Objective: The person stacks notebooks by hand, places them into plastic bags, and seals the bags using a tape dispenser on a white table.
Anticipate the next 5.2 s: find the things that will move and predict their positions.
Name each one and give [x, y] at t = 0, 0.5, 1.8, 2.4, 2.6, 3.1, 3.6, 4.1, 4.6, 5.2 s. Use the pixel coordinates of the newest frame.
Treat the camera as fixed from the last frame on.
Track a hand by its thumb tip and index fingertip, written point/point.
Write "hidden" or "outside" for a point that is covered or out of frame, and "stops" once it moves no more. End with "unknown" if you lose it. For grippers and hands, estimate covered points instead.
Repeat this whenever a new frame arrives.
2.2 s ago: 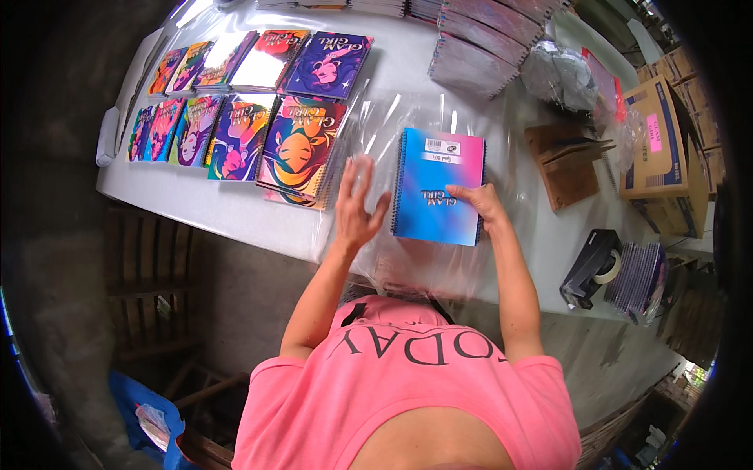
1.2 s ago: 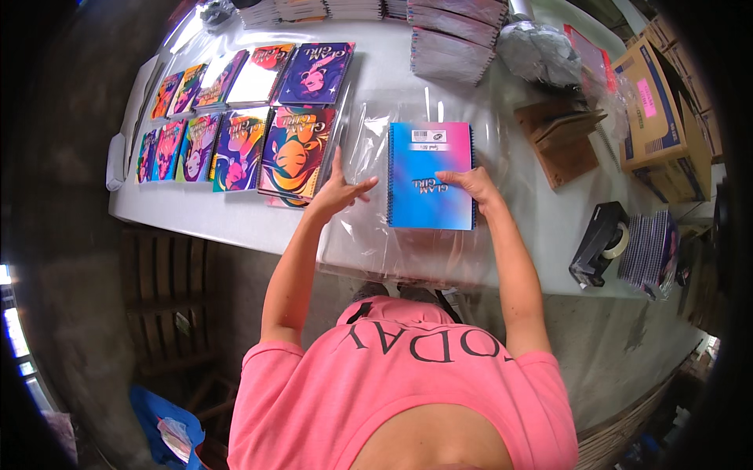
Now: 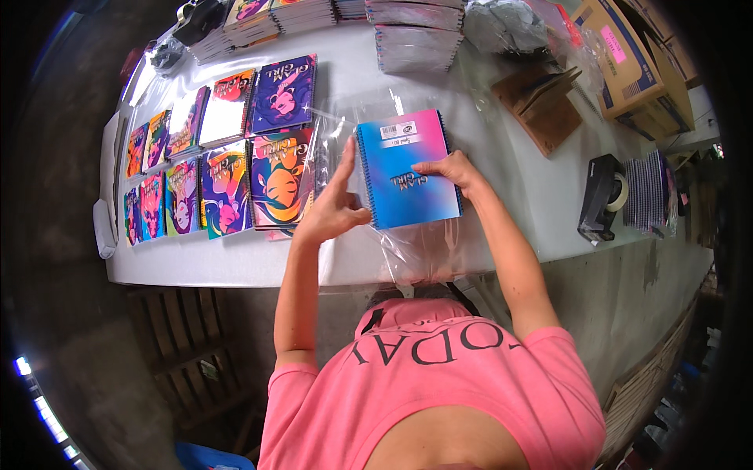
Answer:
clear plastic wrapping sheet: [409, 184] [416, 179] [425, 181] [434, 181] [432, 179] [412, 182] [413, 180] [418, 178] [418, 183] [408, 182]
left hand: [360, 217]/[350, 139] [428, 210]/[404, 139] [416, 199]/[406, 152] [416, 199]/[407, 153] [412, 198]/[404, 149] [413, 203]/[441, 171] [412, 208]/[431, 167] [416, 205]/[399, 147] [426, 209]/[415, 130] [397, 189]/[397, 151]
right hand: [416, 171]/[418, 167] [415, 172]/[426, 166] [492, 185]/[507, 187] [514, 184]/[522, 182] [523, 181]/[530, 186] [416, 211]/[416, 200] [420, 75]/[427, 47] [439, 162]/[423, 154] [419, 175]/[413, 169] [401, 200]/[381, 149]

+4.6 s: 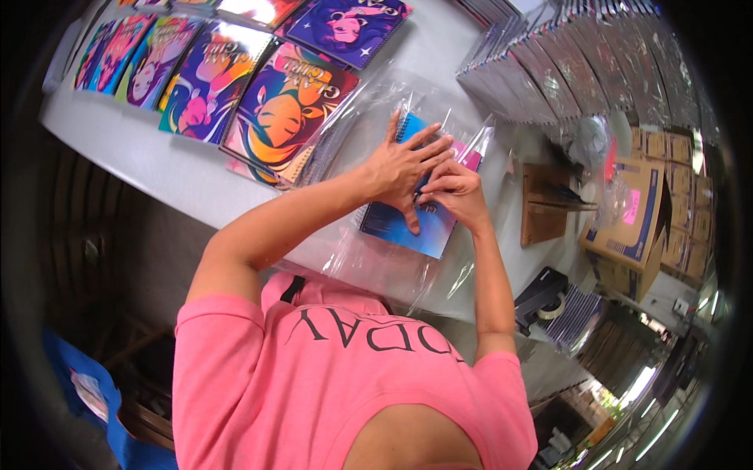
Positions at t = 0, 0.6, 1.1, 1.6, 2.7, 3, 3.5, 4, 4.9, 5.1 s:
stack of spiral notebooks with blue-pink back cover: [421, 188] [416, 187] [408, 177] [402, 174] [421, 185] [429, 216] [445, 220] [442, 222] [449, 227] [449, 224]
clear plastic wrapping sheet: [415, 200] [411, 196] [399, 192] [394, 190] [415, 197] [429, 216] [445, 220] [439, 227] [441, 236] [444, 235]
left hand: [410, 231]/[451, 155] [393, 192]/[419, 159] [385, 185]/[415, 137] [377, 181]/[408, 137] [422, 202]/[373, 117] [404, 243]/[382, 147] [418, 265]/[394, 134] [382, 236]/[422, 223] [372, 259]/[458, 244] [374, 255]/[456, 236]
right hand: [425, 197]/[426, 190] [392, 207]/[416, 155] [534, 328]/[533, 327] [505, 327]/[502, 324] [441, 194]/[465, 170] [421, 242]/[485, 199] [438, 267]/[504, 199] [436, 267]/[493, 241] [461, 265]/[487, 232] [451, 277]/[498, 239]

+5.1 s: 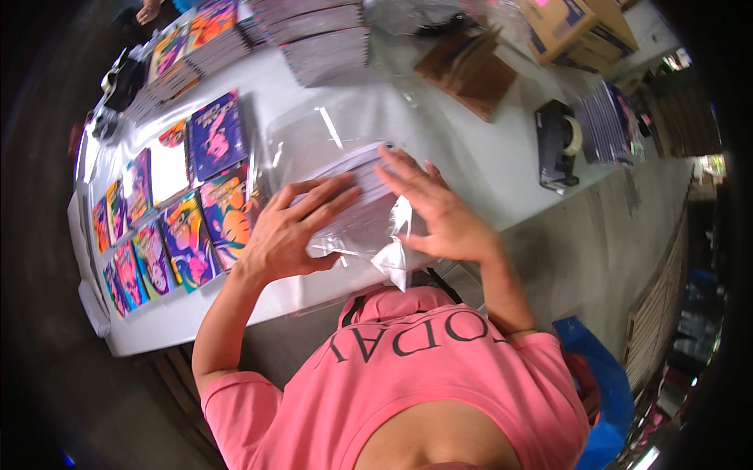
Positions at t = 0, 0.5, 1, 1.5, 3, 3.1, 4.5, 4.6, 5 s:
left hand: [333, 255]/[356, 190] [313, 255]/[343, 192] [319, 260]/[357, 201] [330, 248]/[376, 205] [303, 121]/[305, 101] [306, 126]/[298, 102] [330, 215]/[340, 213] [331, 215]/[340, 213] [343, 216]/[340, 219]
right hand: [405, 215]/[390, 156] [568, 163]/[561, 169] [564, 158]/[562, 152] [353, 186]/[378, 168] [359, 158]/[356, 148] [359, 158]/[357, 149] [576, 171]/[569, 167] [576, 189]/[570, 180] [551, 187]/[550, 180]

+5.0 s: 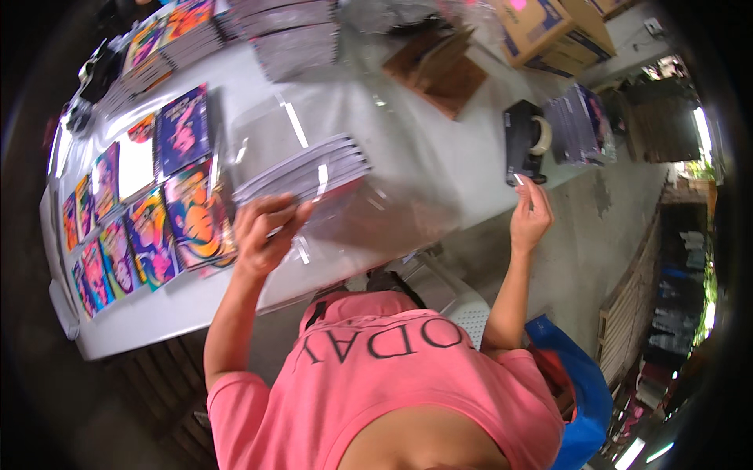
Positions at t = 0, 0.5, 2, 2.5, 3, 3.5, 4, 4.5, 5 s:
stack of spiral notebooks with blue-pink back cover: [304, 176] [311, 179] [299, 196] [303, 194] [312, 184] [324, 184] [312, 181] [315, 184] [326, 183]
clear plastic wrapping sheet: [304, 180] [311, 181] [299, 196] [304, 198] [313, 190] [319, 191] [308, 186] [312, 190] [324, 187]
left hand: [305, 209]/[301, 211] [303, 213]/[308, 190] [338, 223]/[331, 226] [334, 277]/[294, 277] [302, 252]/[321, 205] [282, 255]/[328, 195] [259, 247]/[324, 196] [262, 253]/[328, 196] [272, 250]/[343, 194]
right hand: [519, 186]/[519, 179] [318, 205]/[317, 226] [388, 222]/[380, 185] [370, 233]/[352, 180] [371, 239]/[324, 223] [317, 81]/[309, 64] [537, 165]/[535, 174] [533, 180]/[531, 179] [351, 162]/[340, 77]

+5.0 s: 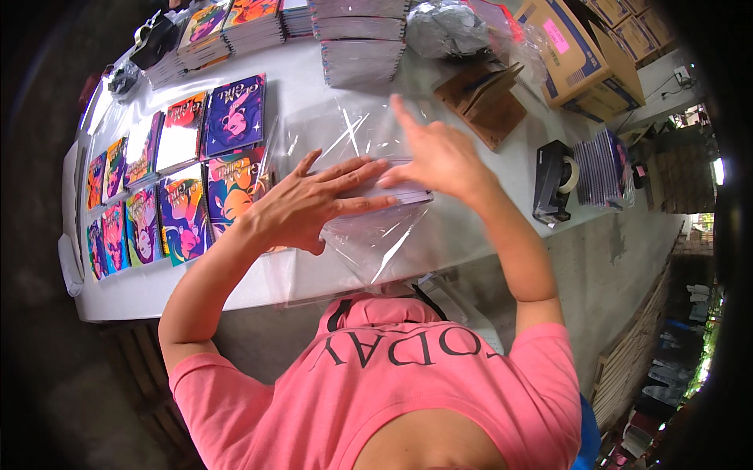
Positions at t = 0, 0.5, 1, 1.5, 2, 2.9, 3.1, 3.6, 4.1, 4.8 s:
stack of spiral notebooks with blue-pink back cover: [376, 190] [363, 190] [364, 188] [366, 190] [368, 187] [354, 185] [355, 185] [370, 187] [377, 192] [467, 181]
clear plastic wrapping sheet: [374, 194] [363, 190] [360, 179] [365, 180] [368, 187] [354, 185] [355, 185] [370, 187] [377, 192] [467, 181]
left hand: [314, 246]/[393, 202] [347, 221]/[361, 199] [356, 200]/[344, 152] [355, 170]/[350, 159] [352, 212]/[368, 199] [333, 210]/[346, 208] [341, 211]/[346, 214] [354, 225]/[372, 210] [355, 224]/[362, 183] [369, 162]/[365, 140]
right hand: [401, 175]/[402, 95] [389, 197]/[383, 187] [373, 192]/[408, 117] [381, 165]/[382, 154] [405, 220]/[386, 210] [557, 230]/[550, 227] [559, 238]/[561, 236] [422, 215]/[408, 229] [374, 218]/[378, 241] [582, 251]/[530, 209]

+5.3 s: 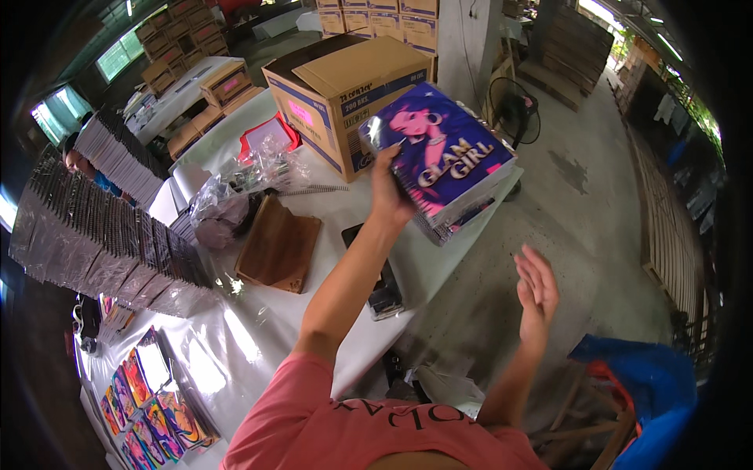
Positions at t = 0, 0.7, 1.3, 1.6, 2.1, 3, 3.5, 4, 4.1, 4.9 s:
stack of spiral notebooks with blue-pink back cover: [438, 147] [434, 174] stops
clear plastic wrapping sheet: [438, 147] [434, 174] stops
notebook with orange-faced girl cover: [182, 421] [182, 421] [180, 407] [172, 414] outside outside outside outside outside outside
notebook with purple, yellow and teal girl cover: [161, 432] [161, 432] [161, 432] [161, 432] [165, 425] outside outside outside outside outside
notebook with green cover and dark-haired girl: [146, 442] [146, 442] [146, 442] [146, 442] [146, 442] [146, 442] [149, 441] outside outside outside
notebook with pink and light blue girl cover: [135, 450] [135, 450] [135, 450] [135, 450] [135, 450] [135, 450] [135, 450] [135, 450] [139, 451] outside
left hand: [398, 145]/[422, 137] [324, 287]/[280, 259] outside outside outside outside outside outside outside outside
right hand: [519, 284]/[527, 251] [367, 355]/[355, 341] [197, 439]/[181, 422] [178, 427]/[174, 423] [186, 444]/[171, 440] outside [170, 457]/[157, 448] [142, 467]/[136, 466] [149, 462]/[142, 459] outside

